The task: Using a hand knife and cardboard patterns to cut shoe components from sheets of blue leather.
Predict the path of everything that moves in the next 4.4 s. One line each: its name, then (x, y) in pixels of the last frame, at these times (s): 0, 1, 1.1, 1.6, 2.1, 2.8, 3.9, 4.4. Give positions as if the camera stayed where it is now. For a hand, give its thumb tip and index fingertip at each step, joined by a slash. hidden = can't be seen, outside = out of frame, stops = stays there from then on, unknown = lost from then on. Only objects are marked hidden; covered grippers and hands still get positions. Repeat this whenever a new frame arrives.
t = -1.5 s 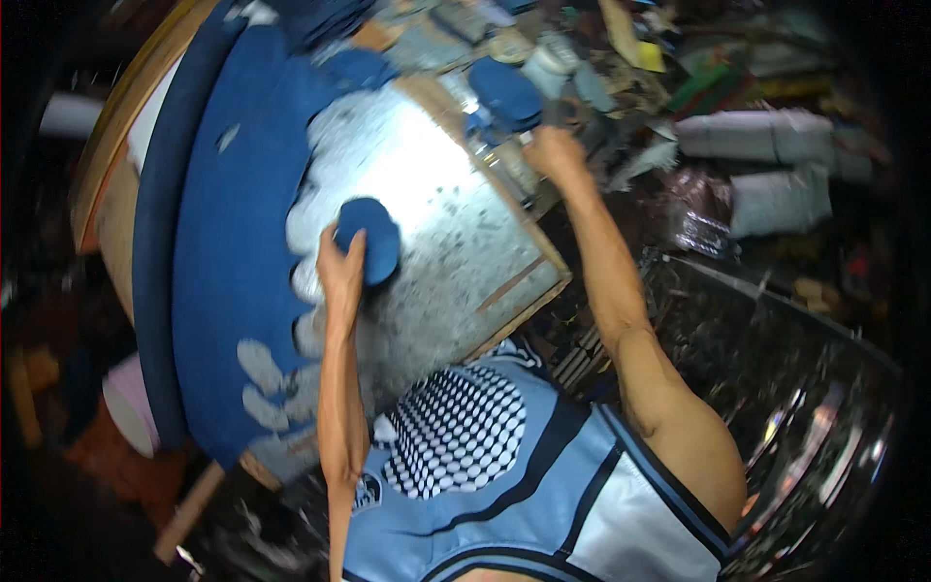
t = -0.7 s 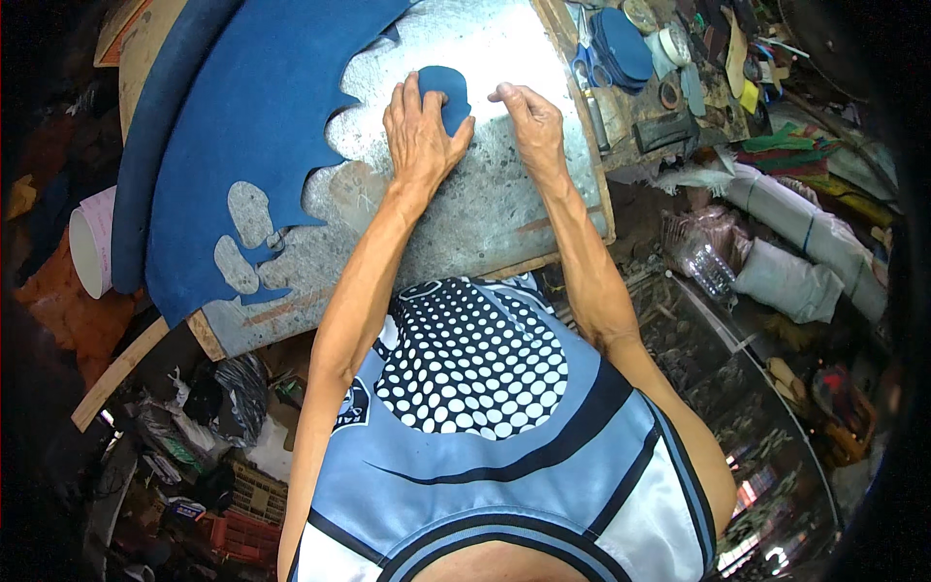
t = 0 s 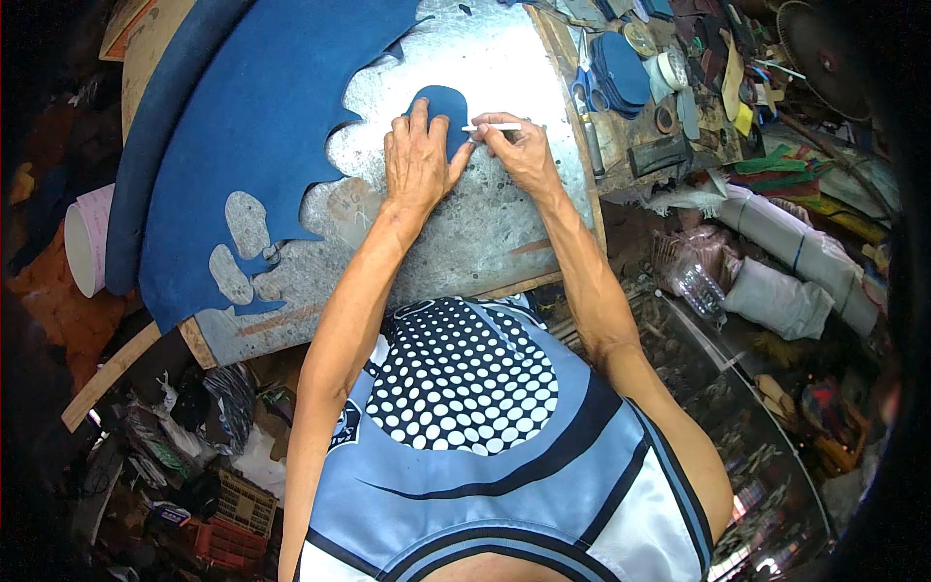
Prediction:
blue leather cut pieces: (441, 116) (439, 114) (438, 112) (437, 112) (437, 111) (439, 120) (501, 83) (653, 40)
white marking pen: (493, 127) (514, 122) (511, 122) (506, 125) (497, 126) (497, 86) (537, 148) (688, 98)
left hand: (465, 147)/(443, 119) (458, 143)/(451, 111) (455, 140)/(449, 110) (462, 149)/(455, 109) (447, 135)/(449, 101) (428, 148)/(391, 107) (504, 121)/(492, 88) (496, 82)/(468, 49)
right hand: (483, 127)/(475, 124) (498, 122)/(487, 119) (495, 121)/(485, 117) (492, 127)/(483, 126) (488, 124)/(480, 125) (467, 101)/(465, 93) (510, 135)/(511, 121) (662, 82)/(663, 65)

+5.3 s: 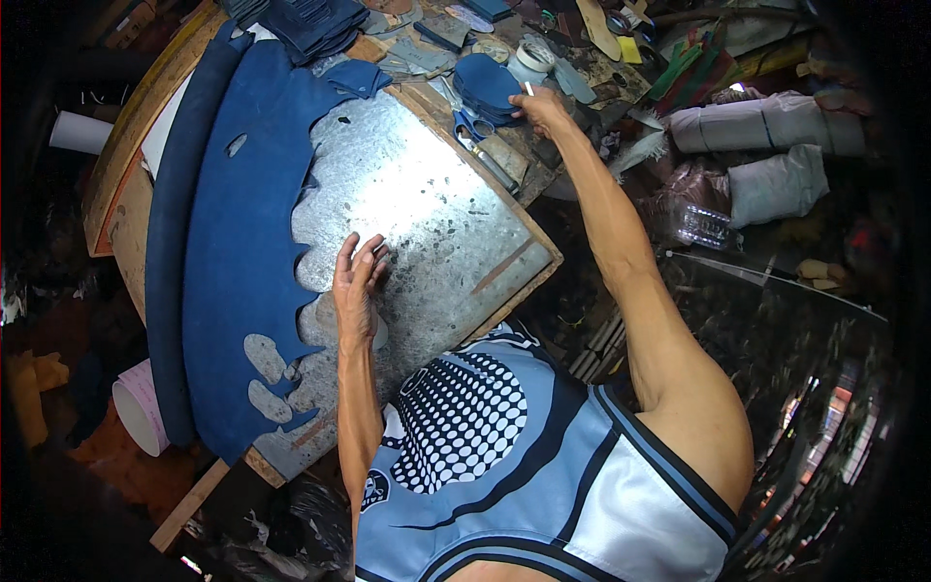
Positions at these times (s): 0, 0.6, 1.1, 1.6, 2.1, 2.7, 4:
blue leather cut pieces: (487, 83) (473, 71) stops
white marking pen: (528, 90) hidden hidden hidden (331, 316) (315, 311) (474, 20)
brown-grey cardboard pattern: (374, 329) (374, 329) (374, 329) (374, 329) (322, 301) (328, 340) hidden
left hand: (368, 252)/(356, 234) (366, 342)/(370, 333) (298, 347)/(277, 341) (301, 344)/(291, 339) (313, 315)/(277, 298) (302, 348)/(261, 331) (309, 373)/(264, 355)
right hand: (513, 100)/(519, 89) (494, 210)/(497, 229) (250, 574)/(273, 563) outside (338, 324)/(326, 269) (319, 317)/(324, 313) (475, 25)/(483, 20)

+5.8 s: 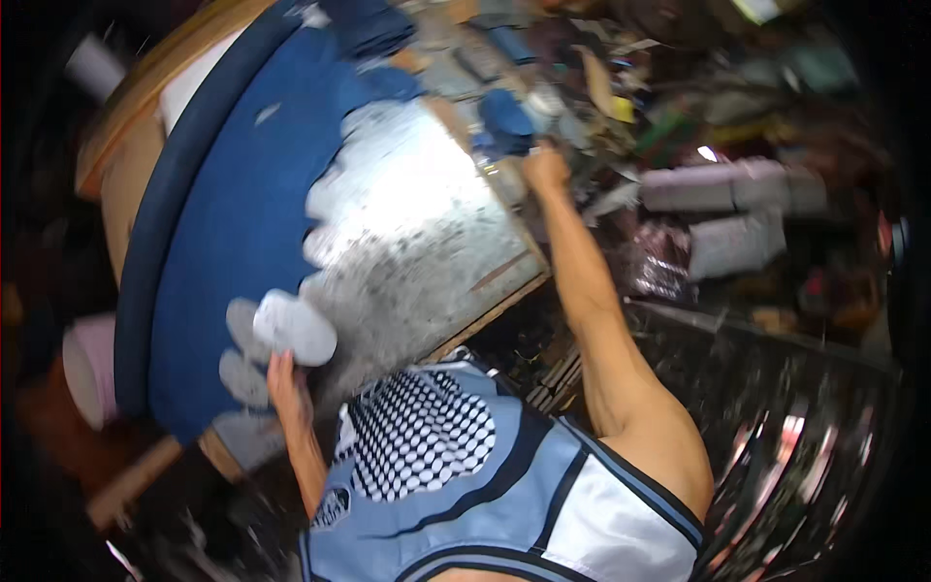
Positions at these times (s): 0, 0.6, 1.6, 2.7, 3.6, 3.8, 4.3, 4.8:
white cardboard pattern: (295, 327) (358, 351) (327, 334) (327, 358) stops
hand knife: hidden (508, 156) (359, 305) (377, 105) (331, 111) (362, 58) hidden hidden
large blue leather sheet: (225, 218) (225, 218) (225, 218) (248, 204) (232, 235) (244, 244) (257, 255) (255, 268)
left hand: (285, 352)/(286, 337) (336, 374)/(344, 362) (316, 350)/(321, 339) (183, 318)/(158, 307) (144, 278)/(114, 267) (148, 277)/(124, 268) (196, 294)/(167, 271) (347, 346)/(311, 311)
right hand: (531, 154)/(540, 150) (508, 158)/(512, 143) (325, 295)/(335, 293) (370, 70)/(373, 78) (333, 115)/(328, 90) (361, 66)/(353, 47) (412, 259)/(404, 245) (424, 355)/(404, 313)

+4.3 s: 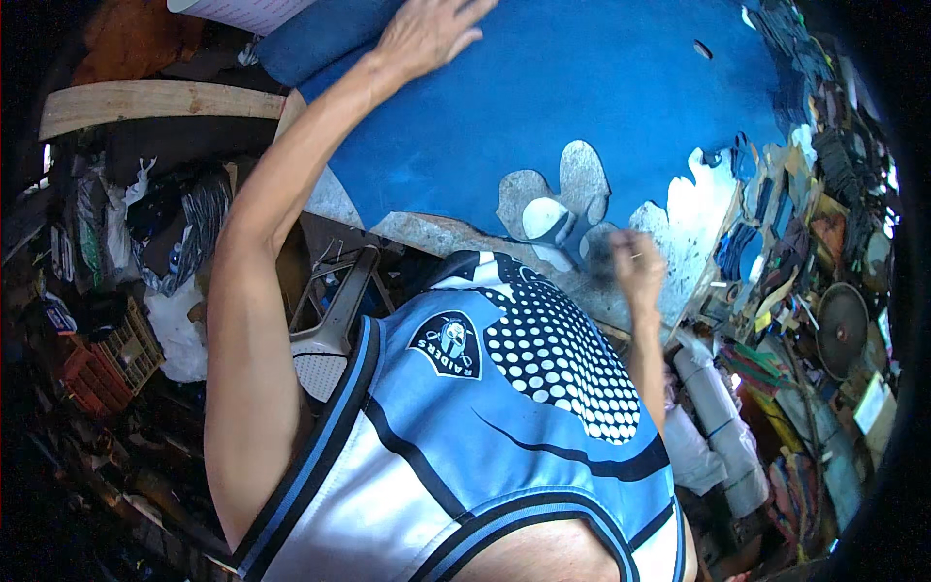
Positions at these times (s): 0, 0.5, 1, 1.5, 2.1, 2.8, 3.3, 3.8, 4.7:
white cardboard pattern: (545, 230) (545, 230) (545, 230) (554, 278) (583, 290) (497, 160) (474, 162) stops
hand knife: hidden hidden hidden hidden (644, 324) (524, 105) (538, 167) (524, 201) (526, 181)
large blue leather sheet: (560, 87) (538, 84) stops
left hand: (475, 30)/outside (519, 218)/(523, 161) (529, 276)/(556, 233) (543, 284)/(563, 227) (483, 189)/(484, 133) (498, 234)/(492, 218) (467, 211)/(433, 157) stops
right hand: (624, 235)/(630, 222) (545, 286)/(576, 251) (548, 299)/(568, 270) (594, 328)/(597, 306) (631, 304)/(635, 291) (509, 119)/(502, 114) (524, 172)/(516, 153) (513, 205)/(508, 172) (509, 188)/(501, 159)

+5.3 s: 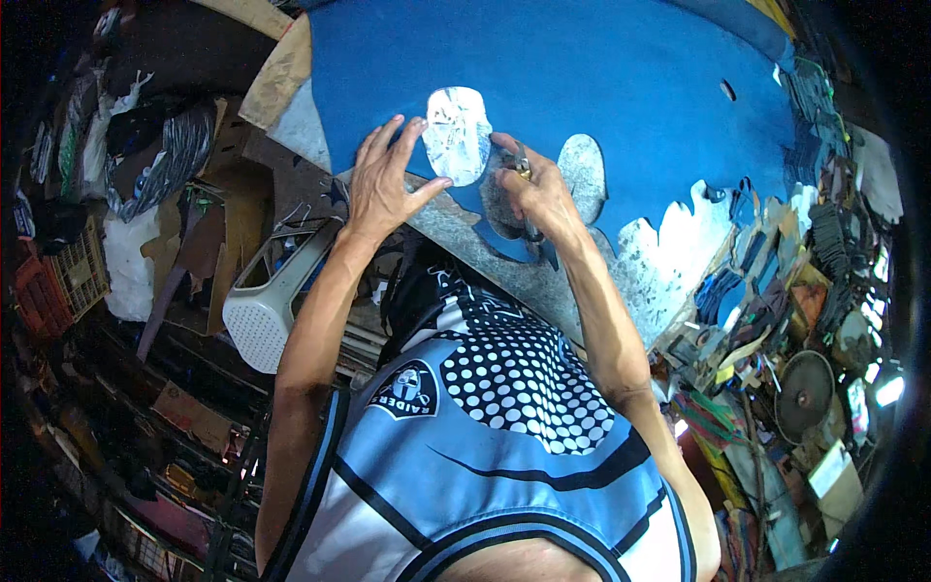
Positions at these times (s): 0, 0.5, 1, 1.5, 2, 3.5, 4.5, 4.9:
white cardboard pattern: (457, 135) (459, 135) (466, 138) (472, 138) (485, 130) (485, 140) (479, 128) (477, 127)
hand knife: (524, 178) (527, 188) (537, 216) (463, 186) (450, 149) (465, 184) (488, 195) (492, 190)
left hand: (441, 183)/(419, 120) (444, 185)/(430, 126) (449, 184)/(444, 147) (539, 112)/(492, 122) (555, 90)/(496, 103) (535, 134)/(505, 114) (458, 150)/(474, 133) (468, 161)/(474, 136)
right hand: (506, 175)/(500, 143) (506, 176)/(496, 142) (516, 185)/(510, 167) (467, 201)/(463, 167) (456, 161)/(459, 139) (469, 194)/(470, 168) (498, 206)/(485, 183) (505, 201)/(490, 181)

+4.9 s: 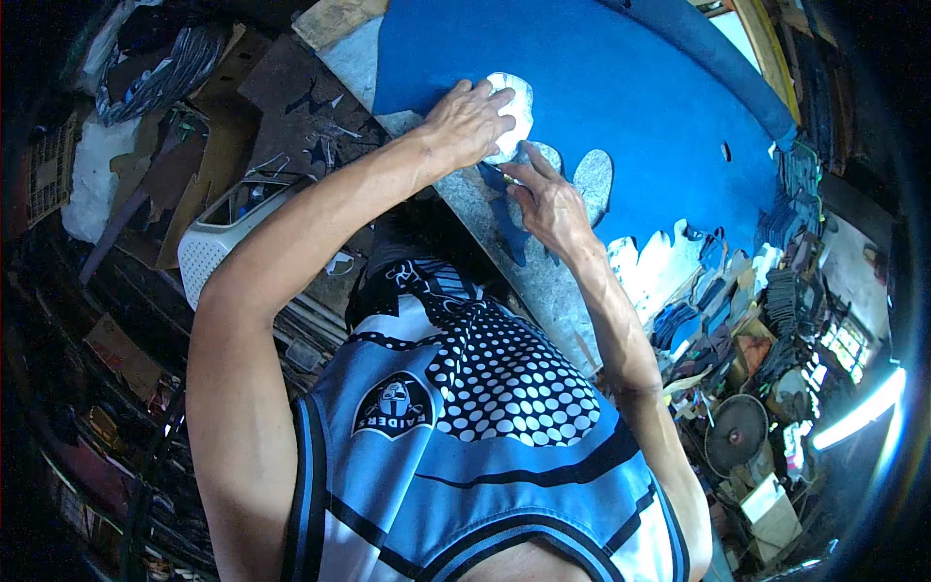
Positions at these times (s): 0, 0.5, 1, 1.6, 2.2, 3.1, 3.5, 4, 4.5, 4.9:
white cardboard pattern: (508, 116) (505, 116) (496, 115) (492, 111) (485, 112) stops
hand knife: (508, 176) (514, 173) (517, 163) hidden hidden (529, 113) (535, 105) (541, 95) (478, 100) (479, 96)
right hand: (517, 190)/(507, 168) (529, 187)/(510, 168) (538, 171)/(518, 158) (538, 160)/(513, 147) (539, 139)/(514, 134) (546, 113)/(512, 110) (548, 103)/(519, 104) (556, 95)/(530, 91) (492, 102)/(475, 86) (492, 99)/(474, 86)

